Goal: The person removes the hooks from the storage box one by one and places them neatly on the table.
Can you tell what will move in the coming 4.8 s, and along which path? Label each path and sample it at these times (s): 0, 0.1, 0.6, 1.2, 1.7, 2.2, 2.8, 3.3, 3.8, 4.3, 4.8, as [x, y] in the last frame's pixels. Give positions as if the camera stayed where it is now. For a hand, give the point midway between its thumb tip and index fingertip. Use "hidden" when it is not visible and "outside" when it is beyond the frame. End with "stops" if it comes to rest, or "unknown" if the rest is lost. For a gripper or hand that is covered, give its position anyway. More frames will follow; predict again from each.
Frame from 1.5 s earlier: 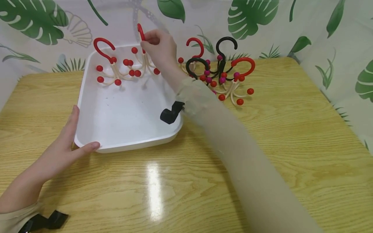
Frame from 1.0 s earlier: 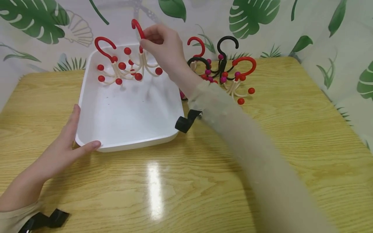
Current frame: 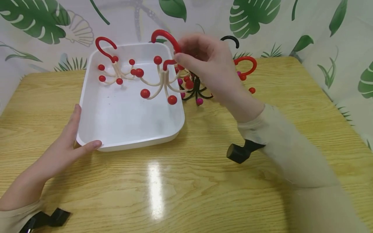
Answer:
red and cream multi-prong hook: [164, 74] [170, 76] [196, 90] [211, 101] [207, 105] [204, 105] [201, 103] [206, 97] stops
right hand: [182, 58] [189, 60] [215, 69] [228, 82] [223, 88] [220, 88] [219, 88] [221, 84] [213, 74] [182, 68] [154, 66]

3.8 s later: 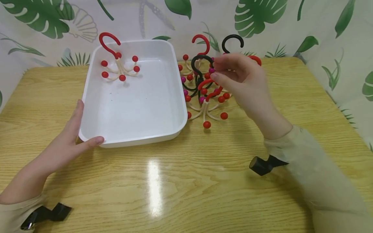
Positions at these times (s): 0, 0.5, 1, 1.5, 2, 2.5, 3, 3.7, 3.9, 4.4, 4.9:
red and cream multi-prong hook: [118, 61] [118, 61] [118, 61] [118, 61] [118, 61] [118, 61] [119, 62] [121, 69] [121, 72] [124, 83] [122, 89]
right hand: [217, 73] [187, 66] [158, 64] [142, 50] [129, 49] [129, 51] [122, 50] [123, 57] [122, 60] [121, 63] [115, 67]

